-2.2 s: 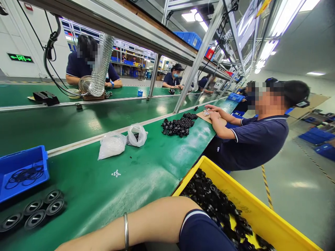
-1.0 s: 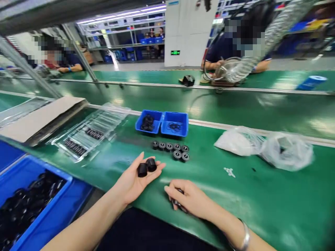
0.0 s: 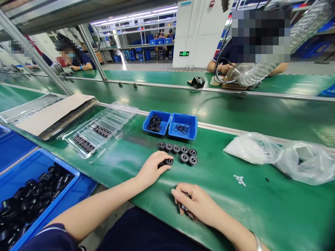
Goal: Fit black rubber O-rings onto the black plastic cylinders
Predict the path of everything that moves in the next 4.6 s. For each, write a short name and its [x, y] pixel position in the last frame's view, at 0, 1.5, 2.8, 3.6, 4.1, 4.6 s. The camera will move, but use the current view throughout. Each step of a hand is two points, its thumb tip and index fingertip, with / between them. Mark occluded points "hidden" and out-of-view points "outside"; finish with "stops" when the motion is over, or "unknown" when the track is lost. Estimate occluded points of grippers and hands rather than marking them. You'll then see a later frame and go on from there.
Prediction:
black plastic cylinder: [184, 200] [184, 191] [148, 152] [160, 154] [159, 151] [163, 155]
black plastic cylinder: [161, 164] [168, 155] stops
black plastic cylinder: [169, 162] [176, 156] stops
left hand: [171, 166]/[175, 159] [166, 160]/[169, 152] [152, 153]/[148, 152] [160, 158]/[161, 148] [162, 161]/[162, 142] [173, 166]/[178, 143]
right hand: [171, 189]/[178, 203] [179, 174]/[173, 168] [178, 176]/[171, 175] [176, 180]/[170, 183] [189, 174]/[185, 169] [180, 166]/[180, 142]

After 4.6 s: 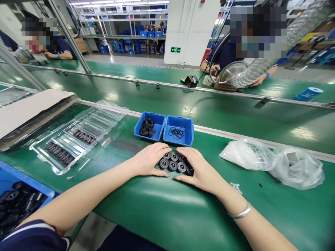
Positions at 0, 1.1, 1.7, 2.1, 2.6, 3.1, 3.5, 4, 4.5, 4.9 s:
black plastic cylinder: [158, 165] [151, 181] stops
black plastic cylinder: [164, 164] [161, 187] stops
black plastic cylinder: [173, 165] [172, 192] stops
black plastic cylinder: [182, 167] [183, 197] stops
black plastic cylinder: [189, 169] [194, 200] stops
black plastic cylinder: [166, 155] [164, 175] stops
black plastic cylinder: [174, 157] [173, 180] stops
black plastic cylinder: [182, 158] [183, 184] stops
left hand: [169, 178]/[174, 151] [179, 133]/[183, 127] [185, 134]/[184, 130] [183, 138]/[182, 134] [181, 136]/[179, 132] [180, 134]/[180, 131] [181, 133]/[180, 130] [180, 133]/[179, 130] [178, 133]/[177, 130] [179, 134]/[177, 131]
right hand: [177, 178]/[176, 150] [206, 170]/[199, 165] [204, 170]/[199, 175] [205, 170]/[199, 176] [203, 169]/[197, 176] [204, 168]/[197, 175] [203, 167]/[196, 175] [203, 165]/[197, 175] stops

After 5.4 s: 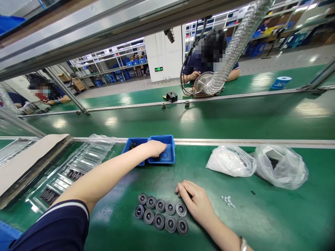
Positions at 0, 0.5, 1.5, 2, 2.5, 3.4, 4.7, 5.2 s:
black plastic cylinder: [139, 211] [139, 211] [139, 211] [139, 211] [139, 211] [137, 210] [117, 209] [117, 209]
black plastic cylinder: [149, 216] [149, 216] [149, 216] [149, 216] [149, 216] [147, 213] [169, 201] [169, 201]
black plastic cylinder: [182, 226] [182, 226] [182, 226] [182, 226] [182, 226] [177, 222] [201, 199] [201, 199]
black plastic cylinder: [181, 209] [181, 209] [181, 209] [181, 209] [181, 209] [175, 208] [199, 185] [199, 185]
bunch of black rubber O-rings: [160, 155] [159, 157] [167, 154] [155, 142] [151, 150] [134, 176] [127, 177] [129, 184]
left hand: [162, 157]/[162, 153] [162, 160]/[162, 156] [171, 153]/[169, 152] [158, 142]/[158, 140] [156, 147]/[156, 147] [136, 173]/[140, 172] [130, 176]/[134, 174] [131, 181]/[136, 178]
right hand: [179, 184]/[178, 195] [179, 185]/[178, 196] [179, 185]/[178, 196] [178, 185]/[177, 195] [177, 184]/[176, 194] [136, 232]/[127, 211] [135, 191]/[135, 183] [133, 182]/[137, 186]

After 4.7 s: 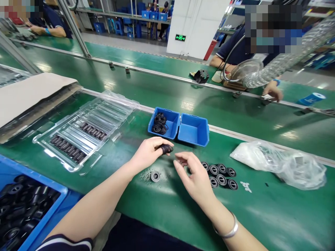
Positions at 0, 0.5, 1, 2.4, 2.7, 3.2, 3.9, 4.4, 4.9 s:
bunch of black rubber O-rings: [166, 149] [168, 155] [138, 164] hidden [147, 194] hidden hidden hidden hidden
black rubber O-ring: hidden [176, 157] [157, 171] [153, 174] stops
left hand: [169, 148]/[173, 147] [170, 154]/[178, 153] [140, 162]/[145, 160] [145, 193]/[152, 189] [146, 192]/[152, 189] [146, 196]/[151, 195] [145, 199]/[150, 197] [145, 200]/[153, 194] [145, 198]/[152, 194]
right hand: [176, 164]/[175, 156] [178, 156]/[178, 160] [159, 169]/[163, 174] [151, 168]/[151, 171] [153, 167]/[150, 170] [160, 172]/[152, 169] [158, 172]/[151, 171] [156, 170]/[150, 171] [157, 169]/[152, 170]

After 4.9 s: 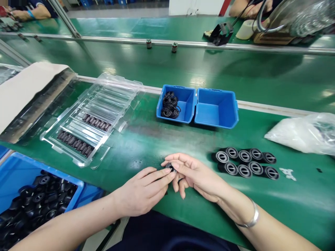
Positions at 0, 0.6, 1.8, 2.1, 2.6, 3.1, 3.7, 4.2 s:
black plastic cylinder: [170, 167] [171, 169] [172, 168] [164, 148] [166, 142] stops
black plastic cylinder: [221, 157] [221, 157] [221, 157] [221, 157] [218, 160] [172, 176] [169, 174] [169, 174]
black rubber O-ring: [170, 167] [171, 169] [172, 168] [164, 147] [166, 141] stops
left hand: [161, 192]/[169, 187] [161, 195]/[168, 188] [162, 193]/[170, 186] [156, 172]/[163, 167] [151, 163]/[162, 163] [157, 169]/[164, 169] [150, 161]/[160, 160] [154, 162]/[159, 162]
right hand: [172, 162]/[166, 162] [172, 163]/[168, 161] [173, 161]/[168, 160] [194, 172]/[187, 157] [220, 162]/[218, 152] [175, 177]/[173, 161] [185, 155]/[167, 144] [182, 157]/[164, 145]

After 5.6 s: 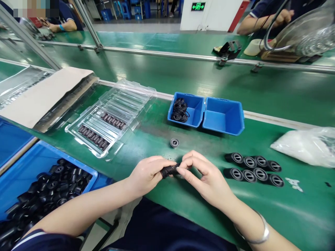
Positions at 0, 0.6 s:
bunch of black rubber O-rings: [169, 171] [162, 180]
left hand: [168, 168]/[178, 165] [160, 176]/[170, 172]

